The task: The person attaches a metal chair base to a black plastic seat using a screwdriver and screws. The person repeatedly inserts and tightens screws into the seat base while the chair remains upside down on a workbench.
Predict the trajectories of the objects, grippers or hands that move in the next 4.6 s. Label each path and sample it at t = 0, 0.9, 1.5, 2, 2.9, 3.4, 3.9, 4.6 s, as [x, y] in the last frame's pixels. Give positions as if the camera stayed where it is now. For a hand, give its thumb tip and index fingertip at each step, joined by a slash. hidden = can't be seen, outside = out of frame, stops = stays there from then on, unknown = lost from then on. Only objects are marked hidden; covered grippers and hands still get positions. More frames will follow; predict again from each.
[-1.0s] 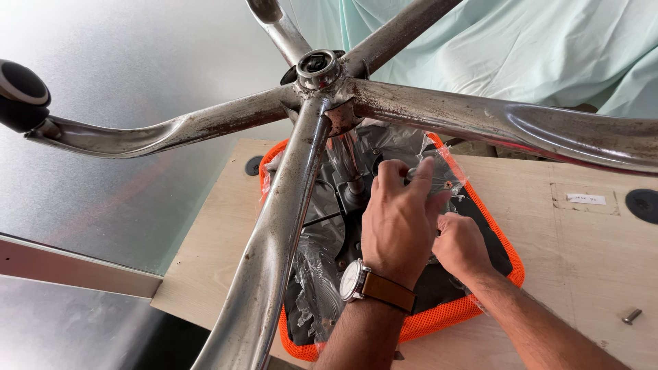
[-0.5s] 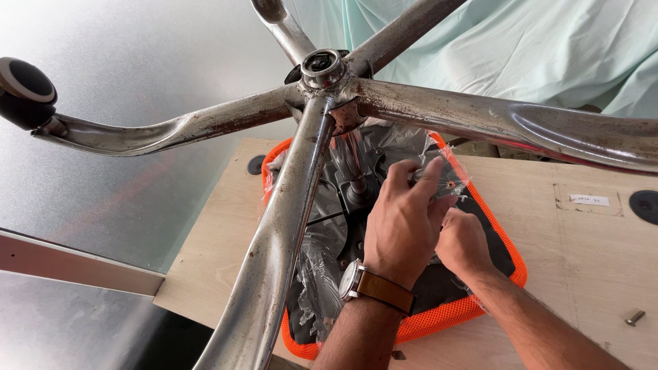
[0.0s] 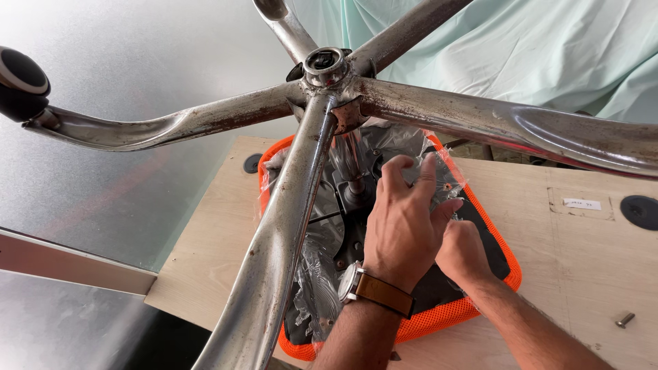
screwdriver: [413, 179] [418, 180] [419, 165] [422, 181] [426, 209] [428, 216] [428, 219] [418, 204]
left hand: [453, 204]/[427, 158] [445, 194]/[430, 162] [422, 200]/[421, 152] [430, 183]/[413, 154] [426, 182]/[415, 161] [423, 194]/[424, 162] [428, 197]/[413, 191] [430, 200]/[422, 179]
right hand: [427, 230]/[435, 238] [426, 231]/[434, 239] [422, 229]/[421, 223] [420, 228]/[421, 226] [422, 236]/[428, 239] [422, 237]/[419, 222] [422, 236]/[422, 236] [425, 232]/[423, 227]

